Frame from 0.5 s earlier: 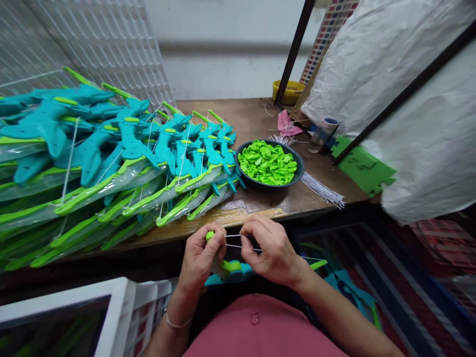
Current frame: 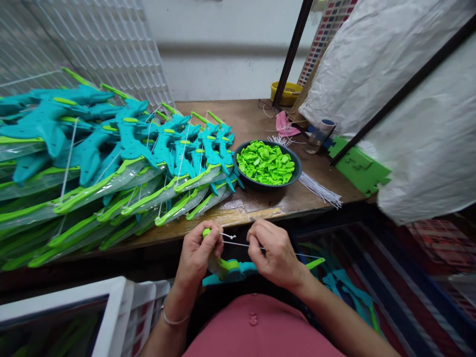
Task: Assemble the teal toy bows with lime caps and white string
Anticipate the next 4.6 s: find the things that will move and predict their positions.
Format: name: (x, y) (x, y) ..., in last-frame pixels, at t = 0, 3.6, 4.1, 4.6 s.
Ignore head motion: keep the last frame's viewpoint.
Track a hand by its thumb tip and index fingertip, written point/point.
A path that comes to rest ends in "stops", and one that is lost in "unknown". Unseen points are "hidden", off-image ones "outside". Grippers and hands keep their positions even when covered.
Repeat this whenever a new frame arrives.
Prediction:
right hand: (253, 237)/(250, 249) (234, 264)/(238, 276) (234, 267)/(238, 278) (113, 330)/(116, 271)

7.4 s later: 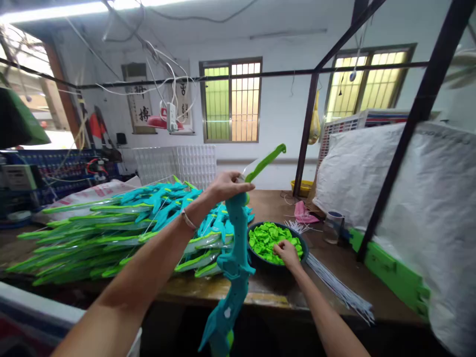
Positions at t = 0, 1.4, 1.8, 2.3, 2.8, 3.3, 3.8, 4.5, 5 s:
teal toy bow with lime limbs: (237, 264) (250, 305) (247, 304) (252, 305) (249, 305) (251, 307) (252, 308) (246, 316) (242, 328)
small lime cap: hidden (268, 280) (248, 309) (249, 317) (245, 322) (244, 327) (248, 322) (242, 325) (241, 339)
left hand: (255, 186)/(246, 187) (246, 309)/(255, 284) (242, 314)/(254, 295) (249, 318)/(256, 298) (247, 316)/(253, 302) (244, 310)/(253, 301) (247, 319)/(257, 303) (245, 331)/(253, 310) (240, 344)/(247, 313)
right hand: (272, 239)/(274, 239) (261, 281)/(272, 286) (243, 315)/(250, 317) (248, 324)/(248, 325) (248, 339)/(241, 318) (241, 337)/(241, 324) (246, 331)/(246, 320) (246, 348)/(238, 332) (245, 340)/(247, 318)

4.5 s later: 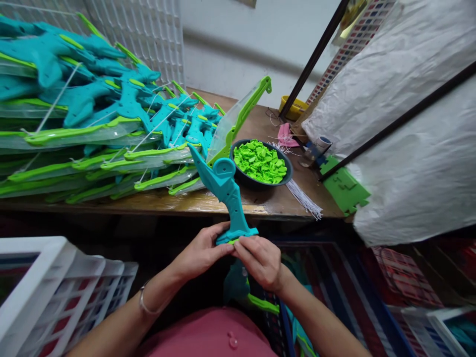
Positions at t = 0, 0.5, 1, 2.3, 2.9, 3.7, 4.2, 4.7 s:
teal toy bow with lime limbs: (238, 233) (234, 243) (233, 247) (252, 209) (262, 212) (258, 214) (260, 218) (259, 221)
small lime cap: (234, 241) (233, 251) (232, 255) hidden hidden hidden hidden hidden
small lime cap: hidden hidden hidden hidden (288, 200) (275, 216) (263, 225) (264, 228)
left hand: (240, 247)/(244, 227) (234, 256)/(238, 230) (233, 256)/(236, 236) (255, 189)/(258, 191) (264, 199)/(257, 200) (260, 209)/(256, 204) (263, 215)/(258, 211) (265, 232)/(259, 212)
right hand: (237, 256)/(231, 248) (238, 252)/(239, 234) (235, 253)/(237, 238) (273, 164)/(275, 167) (287, 196)/(291, 196) (274, 219)/(274, 212) (265, 223)/(267, 222) (265, 227)/(273, 209)

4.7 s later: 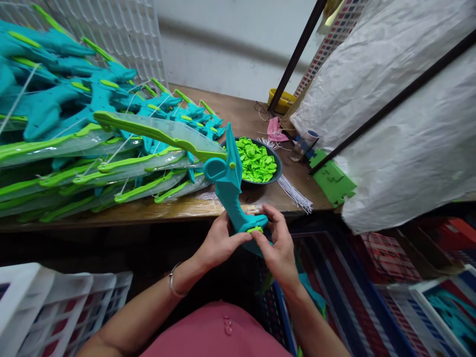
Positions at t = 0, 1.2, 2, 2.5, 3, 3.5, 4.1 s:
teal toy bow with lime limbs: (249, 223) (253, 211) (245, 232) (240, 235) (235, 244) (232, 254) (217, 261)
small lime cap: (254, 230) (252, 219) (243, 236) (241, 239) (236, 246) (234, 257) (217, 263)
white string: hidden hidden hidden hidden (262, 208) (250, 231) (267, 224)
left hand: (255, 234)/(248, 213) (259, 225)/(252, 211) (250, 213)/(251, 213) (243, 211)/(248, 221) (246, 228)/(248, 223) (245, 243)/(244, 237) (224, 248)/(221, 240)
right hand: (255, 229)/(262, 210) (254, 218)/(261, 213) (270, 254)/(270, 253) (299, 201)/(297, 202) (255, 234)/(250, 234) (255, 204)/(253, 208) (316, 188)/(319, 191)

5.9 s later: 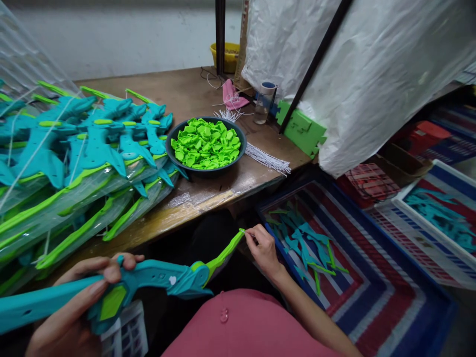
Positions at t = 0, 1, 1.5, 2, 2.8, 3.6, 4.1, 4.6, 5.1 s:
teal toy bow with lime limbs: (113, 296) (215, 276) (211, 307) (191, 291) outside (118, 318) (179, 310) (151, 334) (158, 329)
small lime cap: (112, 301) (218, 281) (208, 288) (192, 298) hidden hidden hidden hidden hidden
white string: (246, 233) (284, 225) hidden hidden (75, 348) (107, 297) (139, 252) (118, 276) (130, 270)
left hand: (107, 276)/(107, 262) outside/(116, 244) (88, 277)/(106, 265) (68, 276)/(91, 261) outside/(94, 339) (90, 288)/(128, 278) (130, 259)/(151, 248) (108, 277)/(131, 277) (107, 273)/(133, 274)
right hand: (248, 232)/(244, 237) (280, 227)/(281, 229) unknown

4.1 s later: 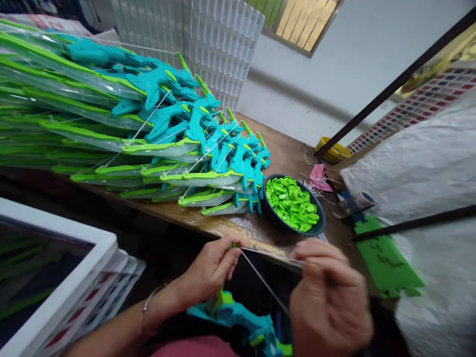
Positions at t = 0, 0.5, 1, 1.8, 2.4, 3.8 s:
teal toy bow with lime limbs: (257, 328) (250, 328) (250, 329) (248, 335) (246, 338) (236, 165)
white string: (262, 257) (239, 258) (240, 260) (243, 261) (243, 271) (222, 122)
left hand: (241, 252)/(246, 253) (240, 256)/(237, 265) (238, 251)/(235, 262) (244, 253)/(235, 265) (244, 251)/(231, 262) (107, 109)/(126, 131)
right hand: (291, 254)/(289, 257) (241, 262)/(240, 266) (238, 261)/(239, 271) (248, 260)/(245, 265) (256, 265)/(251, 272) (291, 325)/(283, 327)

